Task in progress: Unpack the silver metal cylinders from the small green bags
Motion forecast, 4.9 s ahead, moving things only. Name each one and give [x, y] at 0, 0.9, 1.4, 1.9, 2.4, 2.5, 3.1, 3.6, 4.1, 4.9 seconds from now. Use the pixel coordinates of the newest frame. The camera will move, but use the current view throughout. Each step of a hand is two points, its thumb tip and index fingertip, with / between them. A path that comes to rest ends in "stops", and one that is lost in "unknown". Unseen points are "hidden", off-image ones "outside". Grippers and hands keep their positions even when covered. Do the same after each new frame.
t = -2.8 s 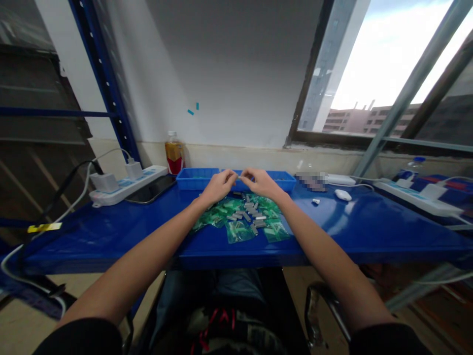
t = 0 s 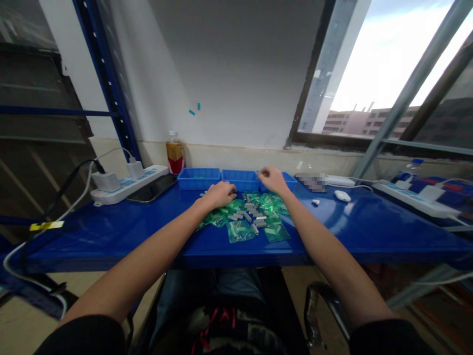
silver metal cylinder: hidden [237, 186] [235, 180] [235, 182] [237, 179] [238, 178] [239, 174] [238, 176] [237, 175] hidden
left hand: [235, 195]/[236, 194] [234, 187]/[235, 188] [233, 180]/[233, 177] [233, 181]/[234, 179] [235, 176]/[234, 180] [236, 175]/[235, 179] [236, 177]/[237, 175] [235, 174]/[234, 182] [234, 178]/[234, 177] [220, 198]/[220, 193]
right hand: [258, 174]/[260, 176] [258, 174]/[258, 176] [255, 184]/[257, 182] [255, 183]/[256, 181] [240, 182]/[240, 179] [240, 182]/[240, 178] [241, 175]/[240, 183] [238, 179]/[238, 175] [239, 175]/[239, 180] [255, 174]/[254, 174]

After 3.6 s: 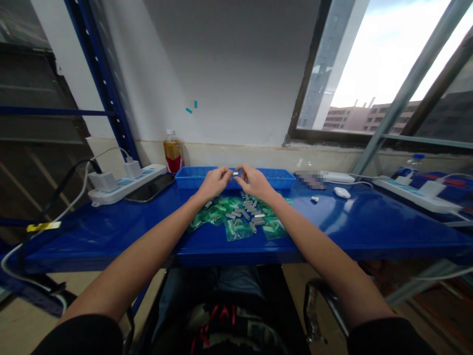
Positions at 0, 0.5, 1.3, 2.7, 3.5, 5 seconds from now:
left hand: [233, 172]/[232, 180] [232, 176]/[232, 175] [218, 196]/[218, 191] [232, 181]/[233, 172] [233, 179]/[234, 175] [229, 190]/[234, 191]
right hand: [236, 178]/[236, 173] [237, 173]/[237, 178] [254, 172]/[253, 172] [236, 180]/[236, 180] [236, 176]/[238, 179] [255, 172]/[258, 174]

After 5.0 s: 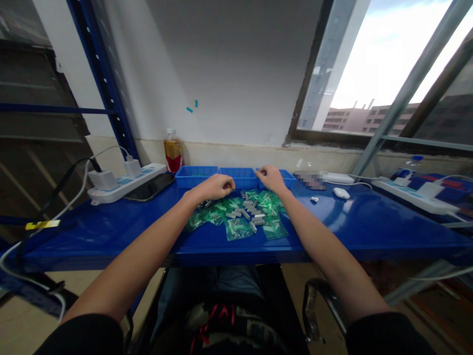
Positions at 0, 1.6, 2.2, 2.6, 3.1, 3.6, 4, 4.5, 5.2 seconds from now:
small green plastic bag: [228, 189] [237, 172] [231, 175] hidden hidden hidden hidden hidden hidden
silver metal cylinder: hidden hidden hidden hidden hidden [227, 183] [231, 179] [232, 177] [232, 173]
left hand: [229, 190]/[234, 191] [234, 178]/[236, 174] [229, 171]/[229, 177] [212, 162]/[213, 175] [206, 194]/[211, 193] [228, 185]/[228, 183] [231, 182]/[231, 179] [230, 177]/[228, 183] [230, 174]/[229, 180]
right hand: [256, 172]/[258, 175] [237, 166]/[235, 177] [237, 176]/[231, 172] [233, 180]/[231, 171] [229, 189]/[227, 183] [231, 187]/[230, 183] [233, 180]/[233, 183] [233, 182]/[232, 177] [233, 178]/[232, 176]

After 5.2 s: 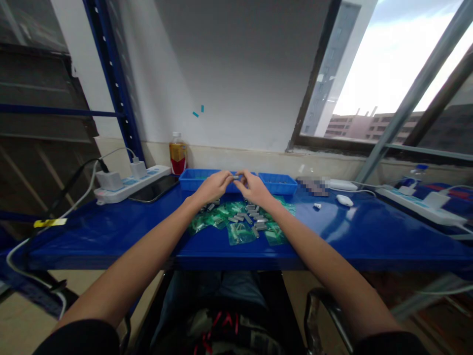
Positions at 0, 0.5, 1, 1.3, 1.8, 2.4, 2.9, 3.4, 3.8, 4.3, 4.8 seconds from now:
small green plastic bag: hidden hidden hidden hidden hidden [229, 203] [230, 192] [239, 180] [237, 174] [241, 174] [228, 179]
left hand: [233, 178]/[232, 184] [236, 183]/[236, 180] [236, 182]/[236, 186] [240, 207]/[236, 202] [236, 204]/[237, 198] [234, 203]/[236, 198] [230, 196]/[232, 190] [231, 184]/[237, 185] [234, 171]/[236, 183] [236, 180]/[237, 177] [227, 170]/[230, 182]
right hand: [236, 182]/[236, 180] [239, 178]/[239, 184] [240, 178]/[242, 182] [258, 175]/[261, 177] [260, 178]/[261, 178] [258, 176]/[258, 178] [234, 185]/[237, 186] [239, 177]/[241, 173] [244, 177]/[242, 175] unknown

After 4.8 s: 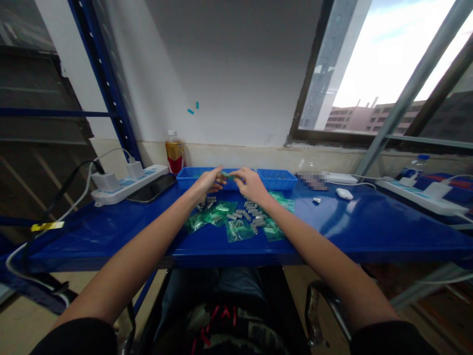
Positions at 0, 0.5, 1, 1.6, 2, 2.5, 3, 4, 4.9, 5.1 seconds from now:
small green plastic bag: [226, 176] [198, 162] hidden hidden hidden hidden hidden hidden hidden hidden
silver metal cylinder: hidden hidden [217, 200] [231, 180] [233, 177] [234, 175] hidden hidden hidden hidden
left hand: [225, 167]/[228, 179] [194, 164]/[196, 158] [204, 171]/[205, 162] [230, 185]/[234, 181] [231, 176]/[229, 184] [232, 177]/[232, 178] [226, 186]/[224, 189] [229, 187]/[227, 187] [233, 184]/[233, 180] [232, 179]/[231, 182]
right hand: [236, 179]/[229, 177] [224, 198]/[225, 193] [215, 203]/[216, 200] [233, 180]/[233, 187] [233, 181]/[232, 178] [234, 174]/[235, 181] [242, 172]/[245, 176] [252, 171]/[252, 172] [236, 176]/[238, 184] [234, 179]/[235, 180]

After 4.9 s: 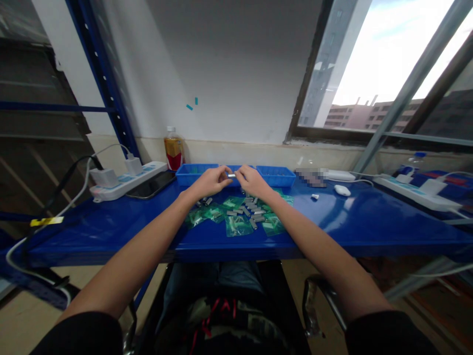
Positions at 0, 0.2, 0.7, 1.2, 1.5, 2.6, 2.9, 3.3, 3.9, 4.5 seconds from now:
silver metal cylinder: hidden hidden hidden hidden [222, 188] [233, 176] hidden hidden hidden hidden
left hand: [232, 180]/[232, 177] [231, 176]/[230, 179] [219, 182]/[216, 186] [211, 194]/[212, 193] [222, 190]/[224, 190] [230, 174]/[229, 183] [237, 189]/[243, 188] [230, 192]/[235, 192] [229, 177]/[229, 177] [231, 174]/[232, 178]
right hand: [235, 173]/[237, 180] [233, 176]/[234, 176] [247, 170]/[250, 172] [255, 170]/[258, 173] [249, 168]/[250, 171] [234, 180]/[233, 177] [250, 168]/[253, 172] [255, 171]/[257, 170] [234, 184]/[231, 180] [234, 177]/[234, 176]

